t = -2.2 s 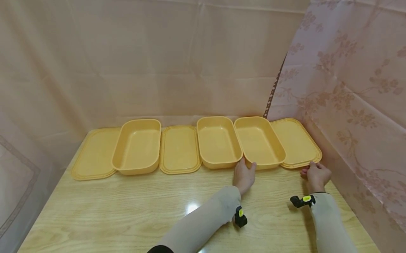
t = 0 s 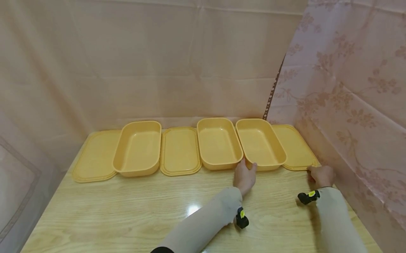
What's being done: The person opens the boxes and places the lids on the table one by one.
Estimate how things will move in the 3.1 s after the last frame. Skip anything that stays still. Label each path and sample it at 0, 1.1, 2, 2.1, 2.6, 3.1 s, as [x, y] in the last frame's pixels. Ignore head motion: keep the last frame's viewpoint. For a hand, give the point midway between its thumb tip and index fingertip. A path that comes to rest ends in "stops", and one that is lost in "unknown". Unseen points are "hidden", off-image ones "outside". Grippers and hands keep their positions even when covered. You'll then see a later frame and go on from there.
left hand: [250, 160] [250, 160] [252, 163] [252, 162] [250, 155] [248, 150]
right hand: [308, 172] [298, 165] [293, 158] [293, 157] [293, 153] [290, 149]

